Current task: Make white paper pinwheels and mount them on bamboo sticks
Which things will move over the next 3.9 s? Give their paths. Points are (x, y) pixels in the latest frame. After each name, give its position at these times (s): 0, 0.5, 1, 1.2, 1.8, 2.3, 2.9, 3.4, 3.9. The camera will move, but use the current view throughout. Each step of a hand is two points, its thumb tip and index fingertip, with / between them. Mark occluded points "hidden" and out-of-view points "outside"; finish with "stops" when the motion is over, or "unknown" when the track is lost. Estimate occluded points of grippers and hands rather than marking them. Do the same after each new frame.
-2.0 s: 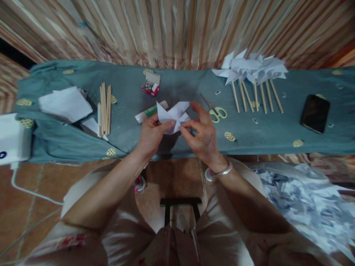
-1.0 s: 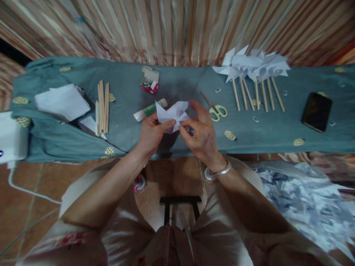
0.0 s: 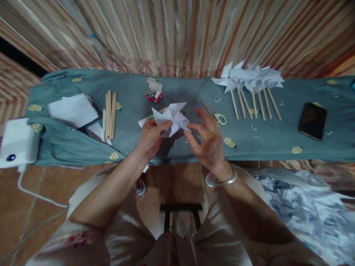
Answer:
white paper pinwheel: (172, 120) (177, 119) (180, 119) (180, 120) (180, 120) (180, 120) (176, 118) (162, 114) (160, 116)
left hand: (174, 122)/(171, 119) (180, 122)/(175, 119) (183, 123)/(178, 120) (184, 123)/(179, 119) (184, 123)/(179, 120) (184, 124)/(179, 119) (178, 121)/(172, 116) (164, 115)/(159, 112) (162, 117)/(157, 114)
right hand: (186, 132)/(185, 129) (192, 128)/(194, 129) (186, 129)/(186, 129) (186, 129)/(186, 131) (187, 130)/(187, 132) (187, 129)/(186, 133) (195, 131)/(192, 130) (183, 128)/(187, 120) (164, 125)/(171, 116)

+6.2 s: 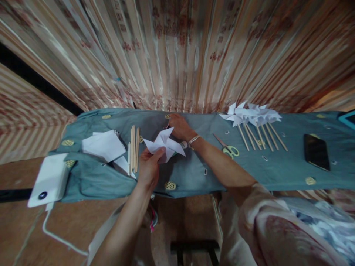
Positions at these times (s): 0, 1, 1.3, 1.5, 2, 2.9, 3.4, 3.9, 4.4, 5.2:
white paper pinwheel: (165, 145) (173, 145) (182, 146) (183, 145) (191, 147) (201, 151) stops
small metal thumbtack: hidden (194, 146) hidden hidden hidden (206, 157) stops
left hand: (167, 147)/(162, 145) (175, 147)/(170, 144) (185, 150)/(179, 147) (186, 147)/(179, 147) (194, 149)/(188, 146) (205, 154)/(199, 147) stops
right hand: (168, 126)/(168, 127) (196, 149)/(196, 151) (205, 162)/(202, 164) (209, 157)/(205, 155) (204, 161)/(204, 163) (209, 157)/(207, 158) (208, 157)/(207, 157) (207, 157)/(206, 157) stops

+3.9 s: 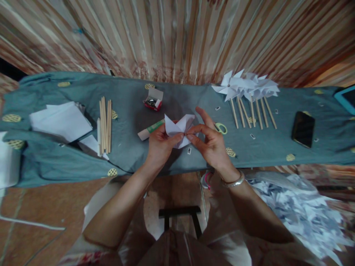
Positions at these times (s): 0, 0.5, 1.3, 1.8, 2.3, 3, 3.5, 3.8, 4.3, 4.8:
left hand: (186, 134)/(179, 124) (185, 135)/(179, 124) (186, 135)/(179, 125) (186, 136)/(180, 125) (181, 130)/(174, 124) (181, 129)/(175, 125) (186, 131)/(180, 124) stops
right hand: (188, 136)/(187, 136) (188, 136)/(187, 136) (186, 136)/(186, 136) (185, 136)/(186, 138) (197, 129)/(196, 130) (189, 141)/(185, 141) (187, 137)/(188, 139) stops

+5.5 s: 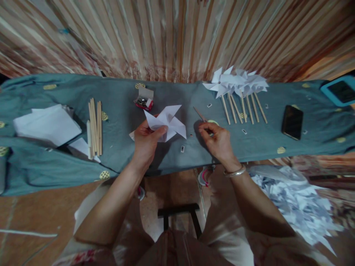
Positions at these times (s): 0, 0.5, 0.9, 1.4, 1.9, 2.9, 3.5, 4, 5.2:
white paper pinwheel: (167, 123) (168, 125) (168, 125) (169, 125) (172, 127) (176, 131) stops
small metal thumbtack: (191, 135) (191, 136) (189, 139) (189, 139) (192, 136) (181, 136) stops
left hand: (169, 128)/(163, 123) (169, 128)/(163, 127) (168, 128)/(162, 128) (171, 129)/(165, 124) (174, 130)/(169, 122) (182, 136)/(175, 133) (182, 136)/(177, 129) (181, 135)/(176, 130) (182, 137)/(177, 127)
right hand: (201, 130)/(197, 130) (192, 136)/(190, 138) (191, 141)/(188, 142) (191, 140)/(190, 139) (193, 137)/(192, 138) (183, 139)/(182, 138) stops

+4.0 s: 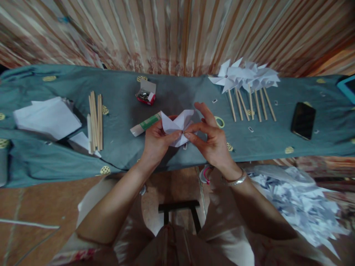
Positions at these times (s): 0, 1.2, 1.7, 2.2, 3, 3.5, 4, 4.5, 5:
left hand: (184, 131)/(178, 126) (185, 134)/(180, 122) (186, 132)/(179, 124) (184, 131)/(177, 124) (184, 133)/(179, 131) stops
right hand: (185, 135)/(185, 135) (184, 134)/(185, 135) (183, 133)/(183, 133) (180, 131)/(187, 116) (181, 134)/(185, 133) stops

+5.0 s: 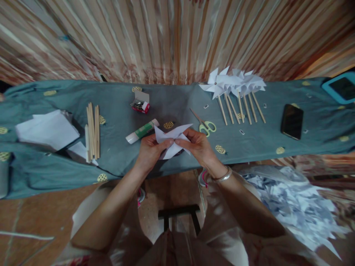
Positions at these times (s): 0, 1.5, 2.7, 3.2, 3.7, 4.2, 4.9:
white paper pinwheel: (173, 139) (171, 138) (171, 136) (175, 137) (173, 137) (175, 138) (184, 164)
bamboo stick: (98, 132) (98, 132) (98, 132) (98, 132) (99, 133) (104, 130) (170, 176)
left hand: (176, 140)/(172, 139) (174, 140)/(170, 137) (124, 129)/(126, 125) (95, 133)/(96, 131) (101, 133)/(99, 135) (104, 132)/(104, 136) (173, 174)/(171, 177)
right hand: (174, 141)/(176, 140) (172, 141)/(175, 138) (173, 135)/(177, 133) (177, 137)/(181, 134) (176, 138)/(181, 135) (179, 139)/(183, 136) (189, 164)/(189, 158)

